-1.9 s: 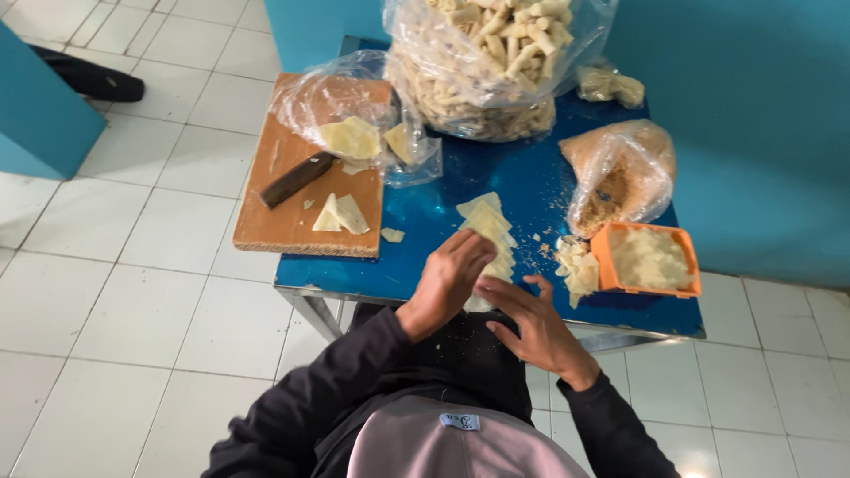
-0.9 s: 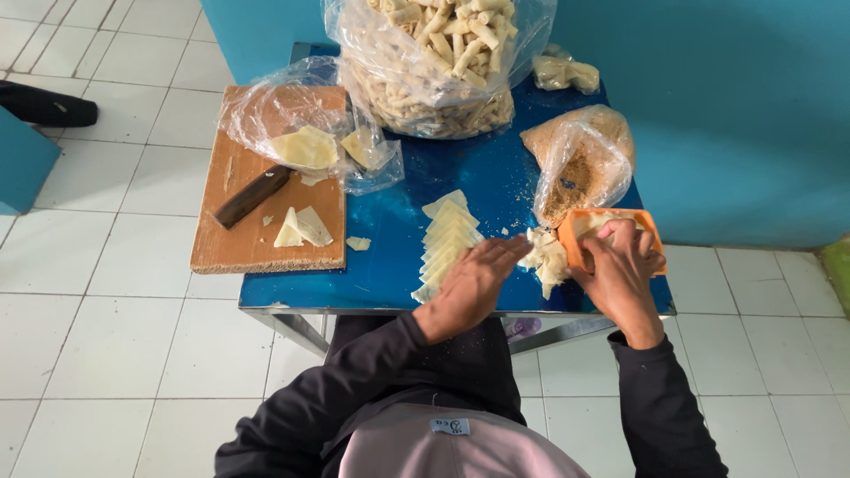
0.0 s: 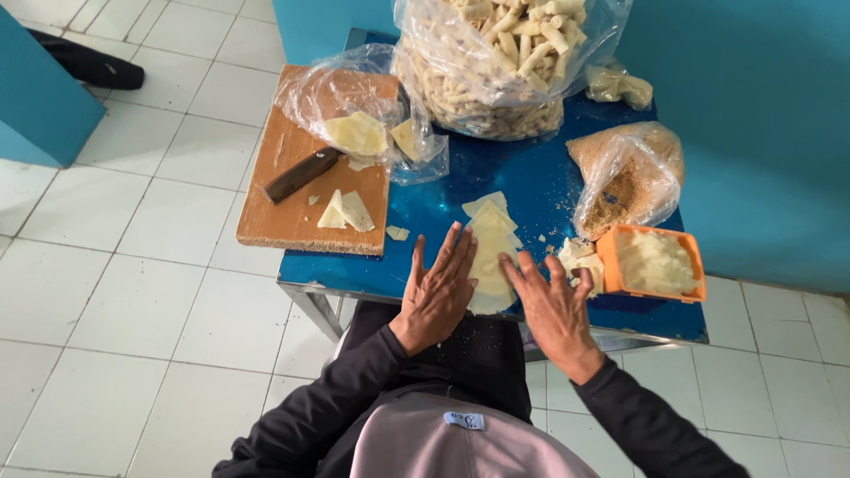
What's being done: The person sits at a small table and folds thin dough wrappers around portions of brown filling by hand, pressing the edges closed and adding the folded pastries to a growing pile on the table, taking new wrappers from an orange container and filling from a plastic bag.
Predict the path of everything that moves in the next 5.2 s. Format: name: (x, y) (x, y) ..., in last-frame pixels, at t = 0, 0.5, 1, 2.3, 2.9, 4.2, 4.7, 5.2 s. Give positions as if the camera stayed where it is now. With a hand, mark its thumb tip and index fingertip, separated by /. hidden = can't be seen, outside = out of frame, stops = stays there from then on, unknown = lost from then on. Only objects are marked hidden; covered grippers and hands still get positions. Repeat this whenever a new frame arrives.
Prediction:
plastic bag of brown filling: (628, 177) (628, 177) (628, 177) (628, 177) (628, 177) (619, 179) (587, 163) (593, 166)
left hand: (473, 283)/(472, 240) (476, 287)/(471, 240) (483, 291)/(473, 242) (486, 266)/(475, 231) (481, 262)/(471, 229) (479, 257)/(472, 232) (479, 260)/(474, 232) (459, 287)/(447, 267)
right hand: (546, 288)/(508, 259) (533, 282)/(485, 256) (543, 255)/(517, 224) (545, 209)/(510, 184) (603, 311)/(623, 273) (660, 115)/(685, 109) (602, 175)/(591, 178) (588, 227)/(584, 229)

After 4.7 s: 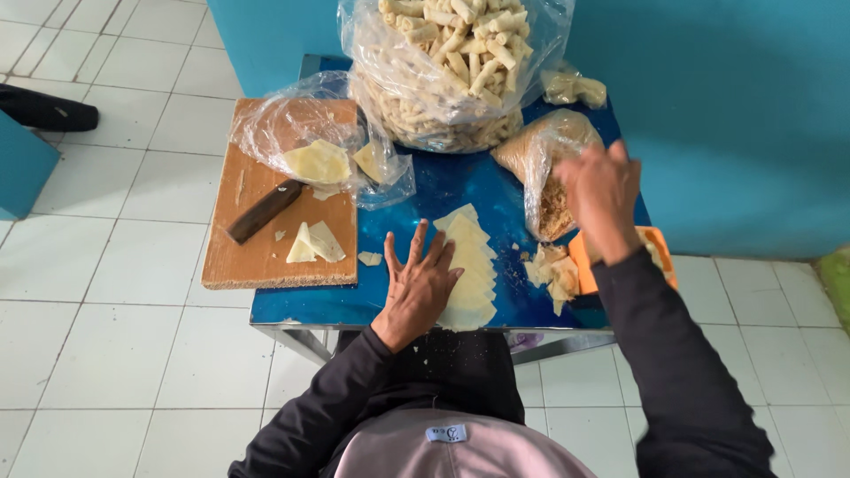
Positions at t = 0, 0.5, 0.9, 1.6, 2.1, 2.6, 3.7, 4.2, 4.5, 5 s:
thin dough wrapper: (467, 315) (467, 315) (467, 315) (465, 314) (471, 311) (473, 307) (464, 303) (463, 300) stops
left hand: (458, 271)/(450, 243) (441, 301)/(427, 283) (441, 308)/(430, 303) (464, 339)/(458, 307) (458, 324)/(460, 305) (450, 315)/(459, 300) (452, 301)/(455, 300) (456, 299)/(456, 295) (461, 290)/(457, 293) (443, 291)/(461, 282)
right hand: (568, 174)/(559, 178) (561, 225)/(558, 227) (548, 225)/(545, 230) (500, 319)/(468, 300) (523, 333)/(495, 311) (510, 336)/(494, 313) (475, 309)/(469, 299) (468, 306)/(472, 301) (473, 300)/(473, 292) (483, 302)/(474, 287)

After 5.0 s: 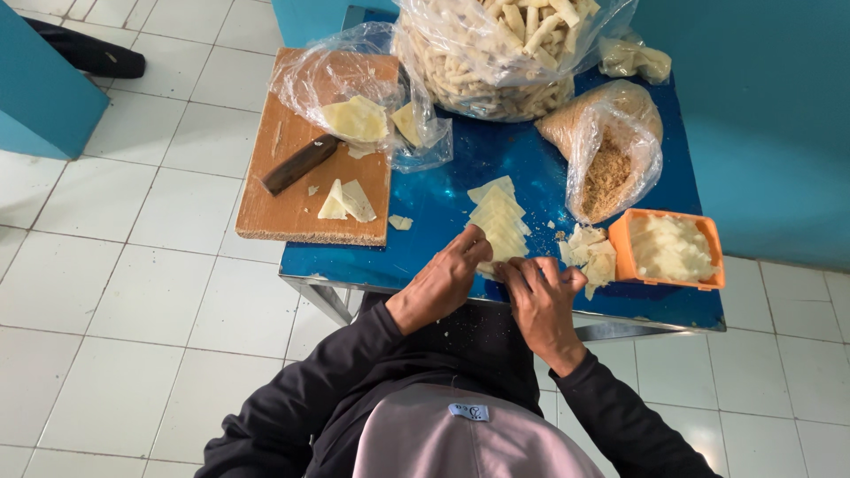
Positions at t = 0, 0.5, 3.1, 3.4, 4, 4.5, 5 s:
left hand: (469, 264)/(488, 257) (467, 299)/(484, 272) unknown
right hand: (509, 280)/(501, 264) (521, 277)/(502, 242) (533, 216)/(536, 218) (489, 257)/(489, 255) (554, 289)/(527, 260) (519, 263)/(524, 262) (509, 265)/(507, 260)

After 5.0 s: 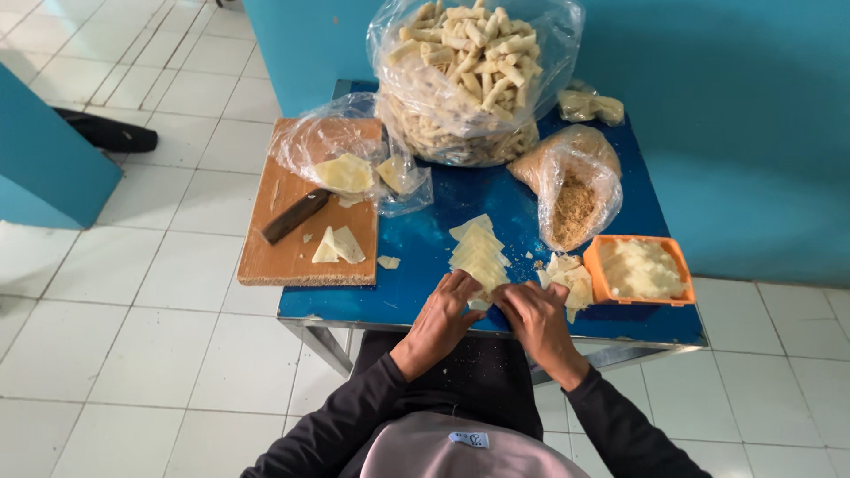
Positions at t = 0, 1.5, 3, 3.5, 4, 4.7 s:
thin dough wrapper: (483, 299) (476, 282) hidden hidden hidden hidden
left hand: (480, 315)/(478, 290) (467, 274)/(465, 272) (473, 309)/(474, 288) stops
right hand: (500, 300)/(498, 295) (485, 287)/(485, 275) (545, 18)/outside (466, 24)/outside outside (550, 81)/(540, 64)

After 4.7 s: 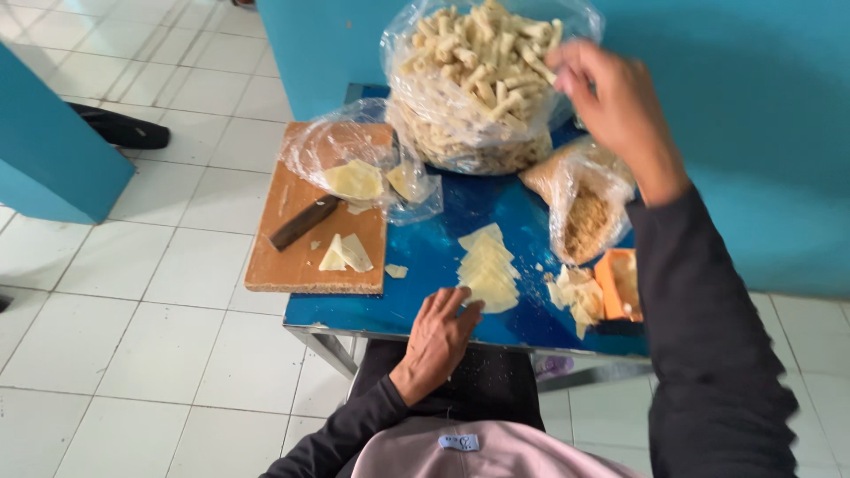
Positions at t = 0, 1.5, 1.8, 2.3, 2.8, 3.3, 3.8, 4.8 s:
left hand: (475, 319)/(480, 301) (460, 299)/(455, 290) (455, 298)/(455, 288) (471, 296)/(469, 288) (485, 313)/(483, 292) (474, 282)/(479, 280) stops
right hand: (565, 88)/(555, 71) (523, 307)/(487, 288) (533, 307)/(515, 289) (509, 298)/(511, 293) (503, 298)/(500, 290) (495, 288)/(493, 282) (490, 294)/(493, 284) (491, 285)/(496, 278)

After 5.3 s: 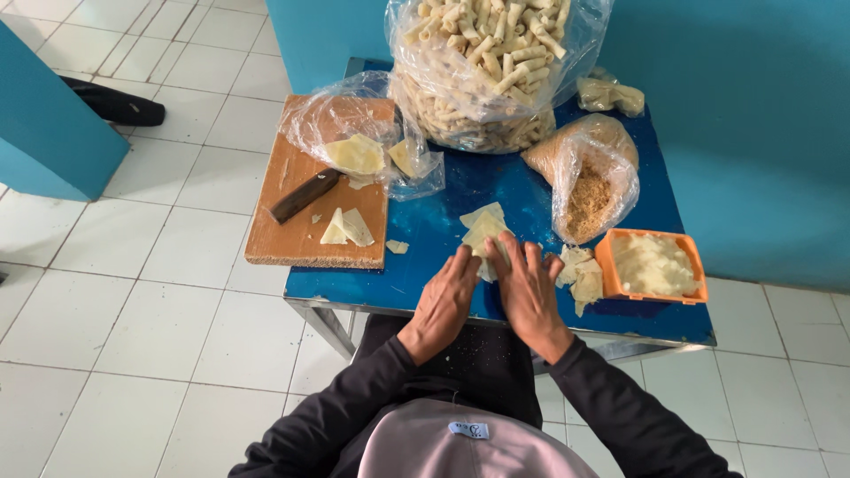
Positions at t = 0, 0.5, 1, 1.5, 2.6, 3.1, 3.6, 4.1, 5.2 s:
thin dough wrapper: (483, 256) (491, 236) (556, 20) hidden hidden hidden hidden hidden hidden
left hand: (475, 280)/(480, 261) (478, 288)/(485, 264) (464, 290)/(481, 261) (473, 277)/(474, 261) (472, 260)/(469, 259) (465, 258)/(461, 261) (470, 259)/(468, 263) (477, 262)/(474, 258) (483, 283)/(485, 260)
right hand: (509, 270)/(489, 238) (488, 243)/(487, 203) (575, 33)/outside (595, 200)/(594, 211) (494, 267)/(485, 257) (540, 289)/(515, 266) (547, 262)/(548, 248) (506, 258)/(503, 254) (508, 274)/(506, 261)

